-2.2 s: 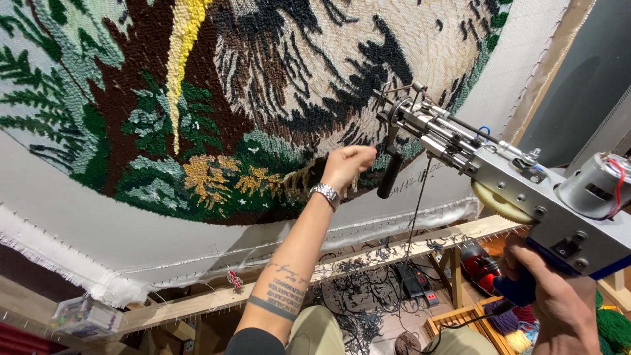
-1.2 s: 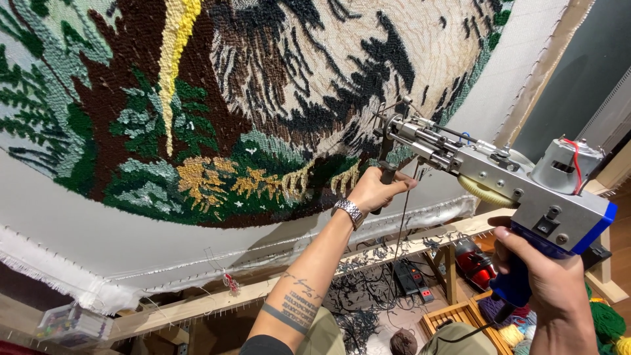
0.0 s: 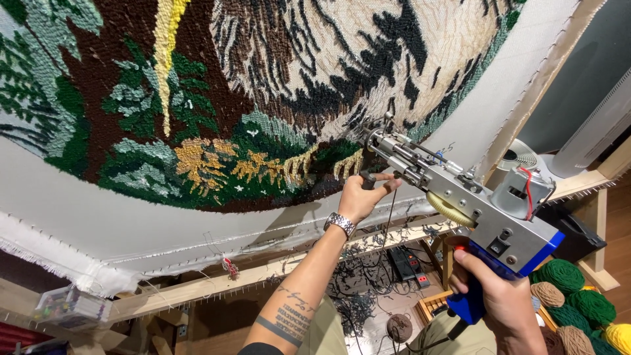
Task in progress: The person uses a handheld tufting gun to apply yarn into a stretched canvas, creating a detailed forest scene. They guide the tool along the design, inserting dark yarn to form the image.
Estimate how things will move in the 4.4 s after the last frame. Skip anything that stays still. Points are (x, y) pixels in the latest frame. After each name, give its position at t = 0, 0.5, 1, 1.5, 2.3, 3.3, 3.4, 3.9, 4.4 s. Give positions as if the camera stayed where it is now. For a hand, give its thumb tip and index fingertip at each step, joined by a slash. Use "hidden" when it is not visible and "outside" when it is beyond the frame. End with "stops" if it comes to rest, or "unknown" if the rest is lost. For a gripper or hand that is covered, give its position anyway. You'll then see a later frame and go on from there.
silver and blue tufting gun: (463, 202) (463, 193) (437, 183) (441, 183) (436, 180) (444, 175) (446, 176) (463, 188) (518, 202)
left hand: (399, 181)/(393, 179) (396, 178)/(391, 175) (376, 161)/(364, 172) (370, 160)/(348, 171) (374, 156)/(341, 169) (378, 152)/(349, 170) (377, 150)/(346, 166) (391, 168)/(392, 149) (432, 172)/(433, 177)
right hand: (454, 249)/(470, 260) (451, 245)/(438, 236) (414, 228)/(406, 221) (418, 222)/(409, 221) (416, 223)/(414, 230) (426, 221)/(432, 229) (428, 220)/(437, 233) (452, 237)/(459, 245) (501, 251)/(509, 257)

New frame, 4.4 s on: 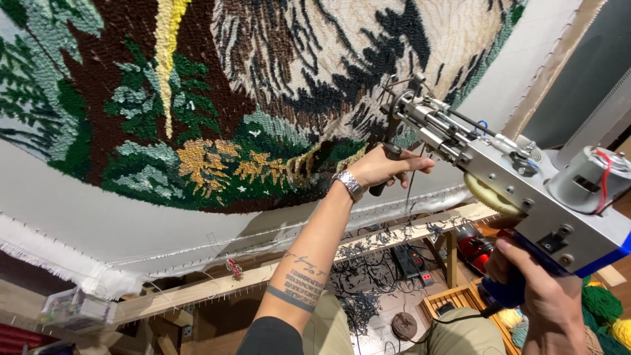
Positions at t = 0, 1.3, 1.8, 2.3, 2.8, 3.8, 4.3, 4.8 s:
silver and blue tufting gun: (513, 189) (451, 171) (447, 168) (452, 165) (474, 180) (481, 191) (468, 196) (484, 195)
left hand: (428, 161)/(430, 167) (390, 156)/(389, 159) (381, 152)/(377, 152) (391, 149)/(386, 144) (405, 154)/(394, 146) (414, 182)/(392, 187) (412, 172)/(409, 169) (414, 174)/(407, 171)
right hand: (497, 238)/(504, 243) (434, 213)/(444, 226) (426, 209)/(421, 207) (436, 213)/(436, 213) (463, 227)/(470, 229) (472, 239)/(483, 246) (467, 246)/(472, 242) (475, 243)/(488, 241)

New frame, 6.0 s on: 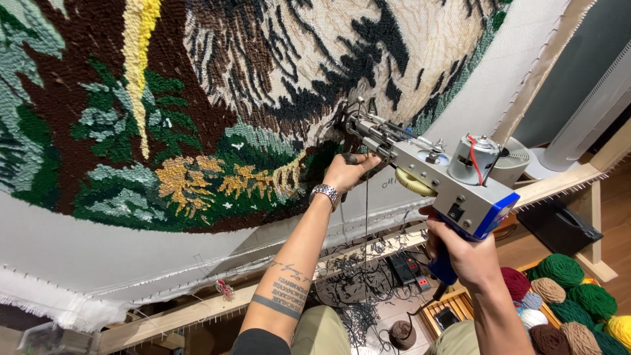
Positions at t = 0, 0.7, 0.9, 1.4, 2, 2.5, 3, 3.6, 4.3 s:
silver and blue tufting gun: (434, 180) (444, 171) (448, 170) (475, 195) (479, 198) (476, 194) (463, 186) (456, 184) (464, 191)
left hand: (380, 157)/(373, 161) (381, 152)/(380, 154) (383, 149)/(378, 151) (402, 167)/(406, 171) (405, 179)/(401, 190) (406, 180)/(396, 193) (401, 169)/(385, 187) (386, 165)/(378, 166) (395, 165)/(378, 169)
right hand: (429, 223)/(436, 237) (436, 219)/(438, 227) (438, 218)/(448, 233) (472, 248)/(478, 245) (476, 252)/(482, 254) (476, 247)/(483, 252) (461, 237)/(465, 241) (448, 234)/(447, 238) (461, 245)/(465, 249)

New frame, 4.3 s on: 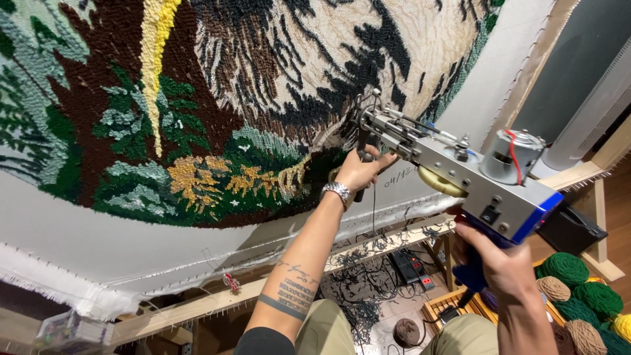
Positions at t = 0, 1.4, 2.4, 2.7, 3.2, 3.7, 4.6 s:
silver and blue tufting gun: (460, 177) (488, 190) (458, 190) (456, 188) (415, 179) (417, 178) (425, 173)
left hand: (394, 154)/(378, 159) (341, 129)/(344, 131) (379, 182)/(384, 188) (382, 182)/(373, 192) (357, 165)/(353, 175) (359, 161)/(330, 172) (361, 159)/(336, 170)
right hand: (457, 228)/(461, 232) (484, 242)/(491, 232) (457, 240)/(462, 250) (453, 238)/(451, 244) (397, 222)/(390, 216) (396, 221)/(392, 219) (404, 215)/(396, 207)

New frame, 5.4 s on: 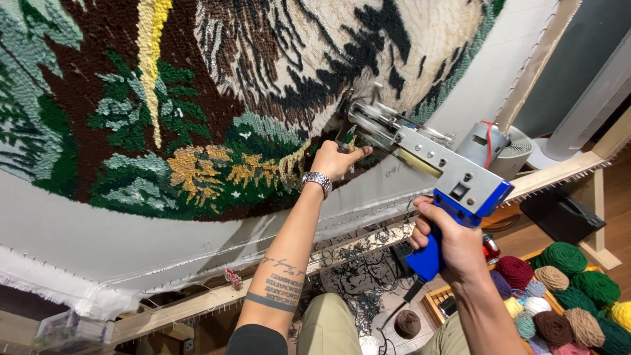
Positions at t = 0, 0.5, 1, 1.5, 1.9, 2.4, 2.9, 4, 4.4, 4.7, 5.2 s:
silver and blue tufting gun: (441, 161) (464, 189) (486, 198) (472, 185) (471, 185) (460, 177) (446, 162) (453, 162) (456, 161) (462, 170) (496, 188)
left hand: (359, 151)/(351, 163) (390, 167)/(394, 171) (404, 167)/(403, 162) (402, 160)/(397, 159) (400, 164)/(398, 167) (394, 160)/(389, 160) (379, 150)/(375, 150) (379, 148)/(376, 150) (382, 142)/(381, 146) (394, 156)/(394, 149) (413, 164)/(415, 166)
right hand: (418, 205)/(414, 203) (454, 237)/(464, 245) (472, 237)/(480, 260) (464, 225)/(474, 232) (463, 226)/(475, 228) (450, 220)/(462, 222) (428, 203)/(420, 202) (435, 202)/(439, 217) (444, 202)/(447, 214) (456, 216)/(464, 220) (485, 233)/(496, 237)

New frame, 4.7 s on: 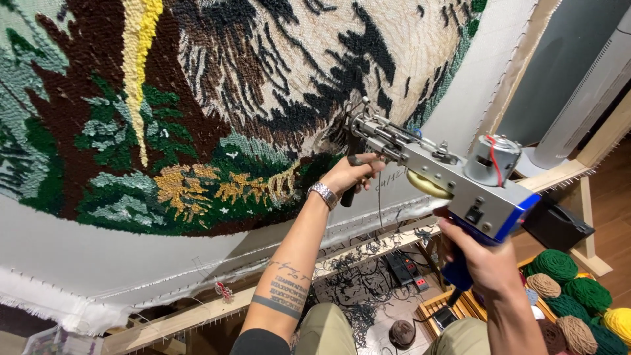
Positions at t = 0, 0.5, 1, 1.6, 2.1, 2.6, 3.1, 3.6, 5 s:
silver and blue tufting gun: (447, 179) (478, 197) (489, 197) (474, 197) (469, 191) (449, 175) (435, 172) (444, 166) (508, 193)
left hand: (381, 166)/(382, 159) (398, 173)/(401, 176) (340, 127)/(349, 131) (370, 177)/(372, 168) (391, 185)/(393, 188) (382, 170)/(381, 175) (376, 162)/(367, 156) (383, 158)/(374, 150) (343, 127)/(359, 131)
right hand: (441, 225)/(449, 229) (469, 242)/(480, 246) (481, 245)/(488, 243) (469, 245)/(480, 238) (463, 240)/(473, 241) (439, 221)/(442, 221) (427, 219)/(427, 223) (437, 220)/(439, 221) (498, 237)/(506, 245)

